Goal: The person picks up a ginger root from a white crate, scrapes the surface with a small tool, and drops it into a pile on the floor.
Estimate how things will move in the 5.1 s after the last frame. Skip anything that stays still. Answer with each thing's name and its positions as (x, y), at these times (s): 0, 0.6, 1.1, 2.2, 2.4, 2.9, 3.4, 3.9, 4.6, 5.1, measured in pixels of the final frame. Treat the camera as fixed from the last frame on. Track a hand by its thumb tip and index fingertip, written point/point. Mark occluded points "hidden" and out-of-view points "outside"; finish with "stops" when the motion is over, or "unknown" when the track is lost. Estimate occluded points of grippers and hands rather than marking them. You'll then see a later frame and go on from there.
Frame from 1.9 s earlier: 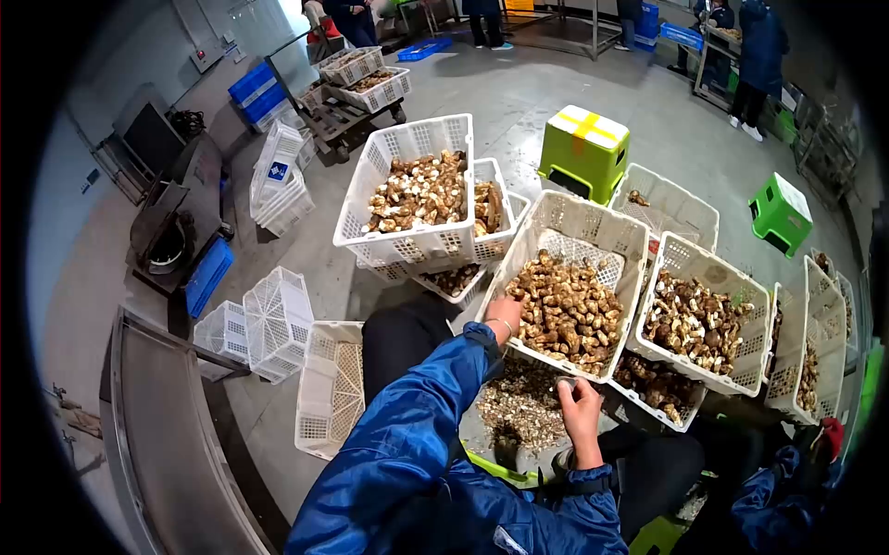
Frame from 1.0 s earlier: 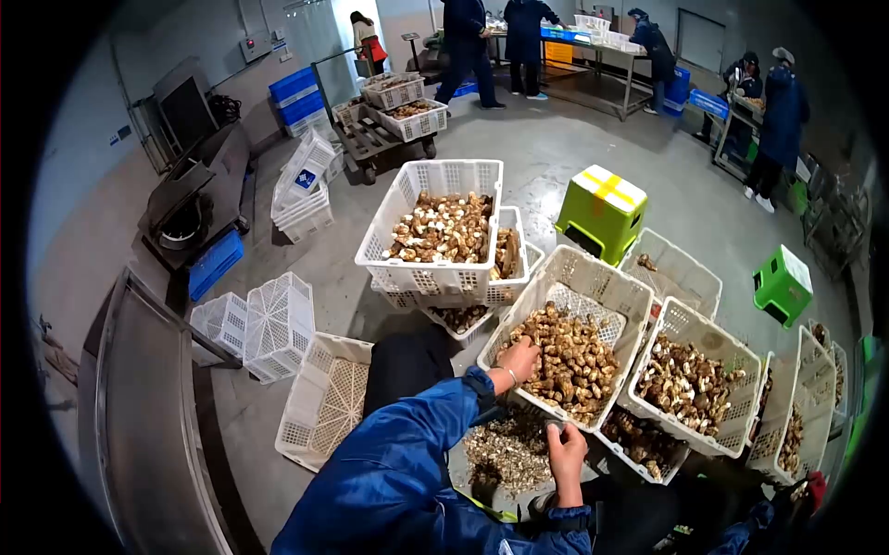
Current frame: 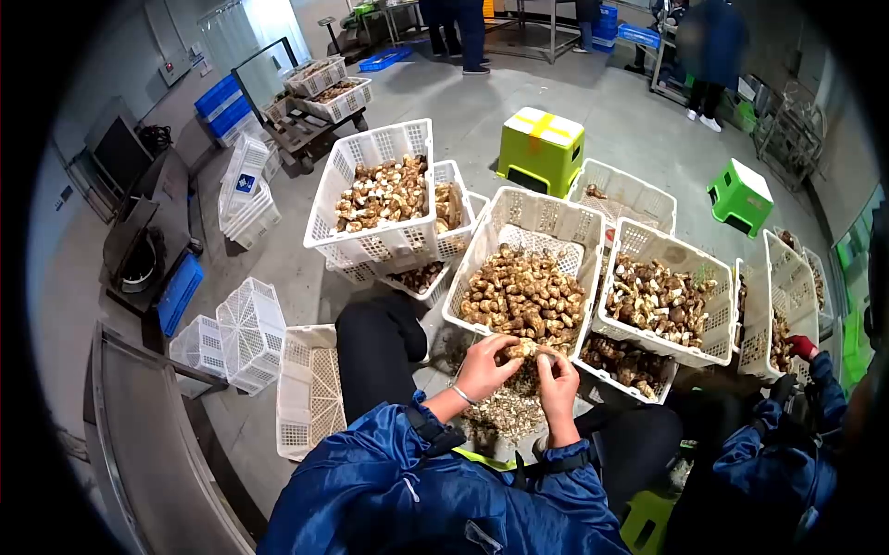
small tan ginger root: (520, 350) (517, 348) (519, 351) (509, 342) (507, 341) (504, 335) (499, 335) (515, 341) (517, 347) (521, 350)
small metal scraping knife: (543, 354) (534, 354) (536, 356) (527, 367) (518, 374) (515, 374) (518, 370) (537, 351) stops
left hand: (519, 361)/(514, 341) (518, 357)/(509, 344) (521, 362)/(514, 343) (512, 348)/(501, 335) (509, 348)/(498, 334) (503, 344)/(496, 332) (500, 340)/(500, 327) (502, 344)/(508, 333) (507, 350)/(513, 340) (508, 351)/(515, 342)
right hand: (541, 358)/(540, 351) (533, 360)/(537, 359) (536, 360)/(539, 358) (528, 371)/(529, 366) (514, 377)/(524, 380) (511, 378)/(519, 379) (515, 372)/(516, 366) (537, 360)/(538, 352) (537, 360)/(534, 357) (537, 360)/(542, 359)

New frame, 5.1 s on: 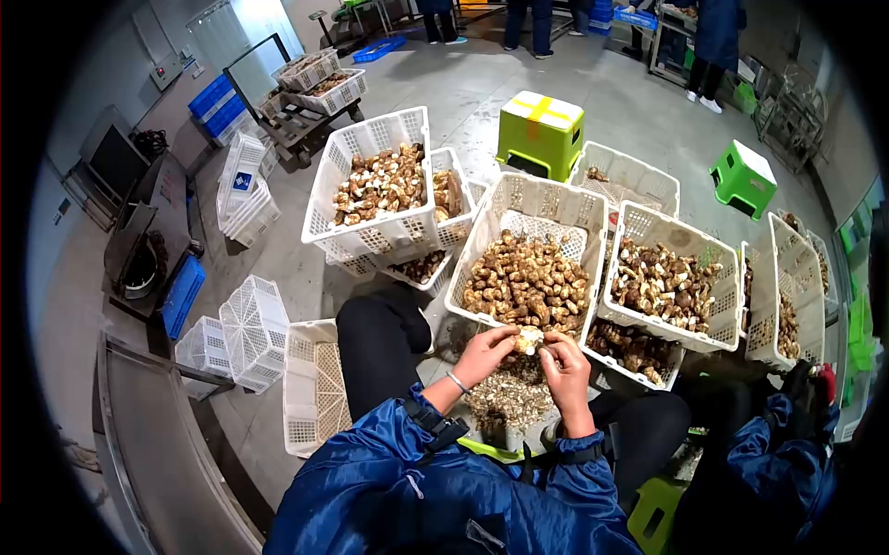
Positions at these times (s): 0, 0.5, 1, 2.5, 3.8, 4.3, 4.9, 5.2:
small tan ginger root: (526, 340) (523, 343) (521, 339) (522, 341) (513, 355) (513, 347) (518, 331) (435, 218)
left hand: (512, 342)/(520, 332) (513, 344)/(518, 332) (505, 336)/(518, 329) (509, 335)/(521, 334) (508, 333)/(516, 350) (504, 330)/(519, 337) (512, 341)/(512, 320) (433, 228)/(432, 218)

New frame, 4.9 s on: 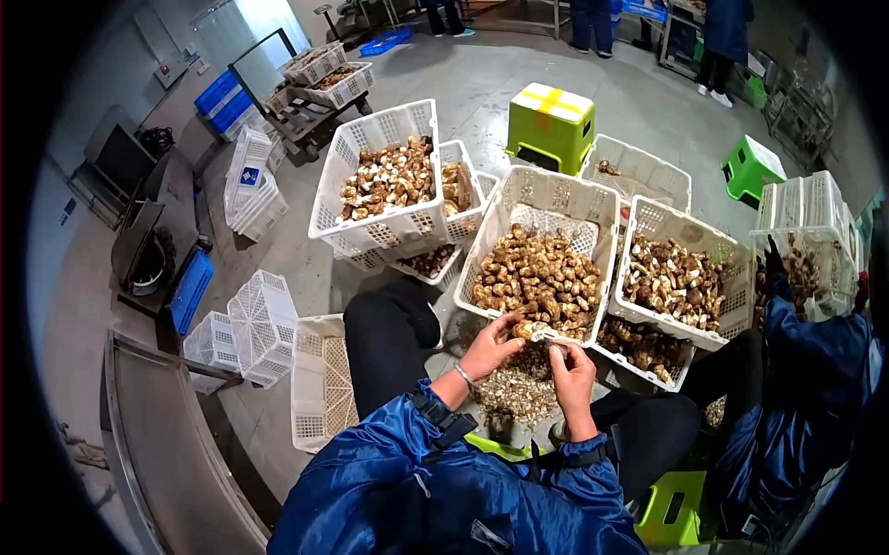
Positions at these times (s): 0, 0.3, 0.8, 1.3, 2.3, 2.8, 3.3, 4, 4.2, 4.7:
small tan ginger root: (528, 330) (443, 215) hidden hidden hidden hidden hidden hidden hidden hidden
plump brown ginger root: hidden hidden hidden (561, 298) (524, 359) (517, 372) (515, 366) (514, 360) stops
small metal scraping knife: (551, 340) (558, 345) (541, 349) (573, 330) (546, 356) stops
left hand: (522, 340)/(522, 318) (442, 225)/(440, 214) (538, 298)/(547, 286) (561, 307)/(565, 288) (531, 371)/(526, 347) (521, 385)/(516, 361) (522, 379)/(514, 355) (521, 370)/(515, 349) stops
right hand: (555, 349)/(554, 346) (556, 348)/(556, 348) (537, 352)/(538, 354) (573, 334)/(574, 332) (546, 360)/(548, 363) (543, 367)/(543, 361) (540, 367)/(545, 367) (536, 367)/(536, 367) (542, 364)/(540, 364) (543, 364)/(540, 362)

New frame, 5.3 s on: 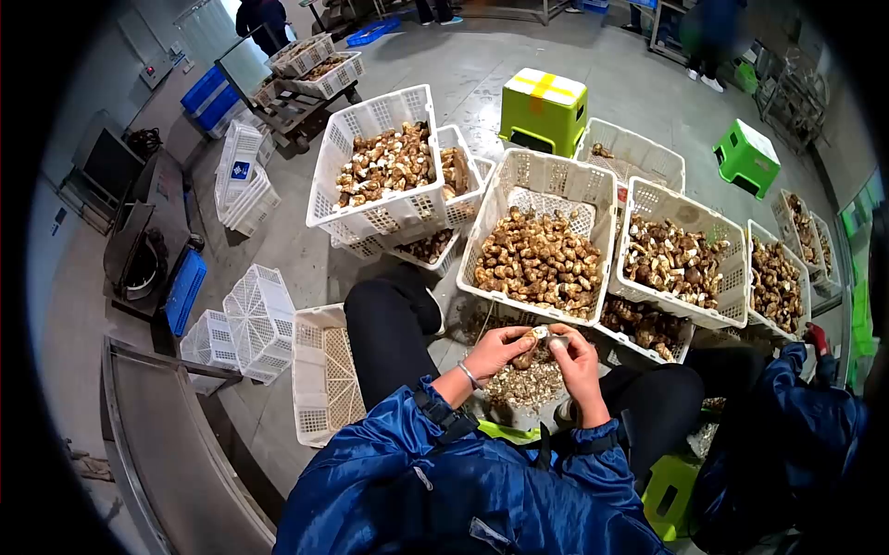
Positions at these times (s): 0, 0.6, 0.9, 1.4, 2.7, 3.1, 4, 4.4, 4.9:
left hand: (532, 340)/(537, 331) (522, 333)/(538, 337) (519, 331)/(531, 335) (528, 348)/(523, 328) (515, 328)/(534, 333) (521, 332)/(534, 338) (517, 331)/(533, 337) (526, 343)/(531, 331) (528, 348)/(527, 319)

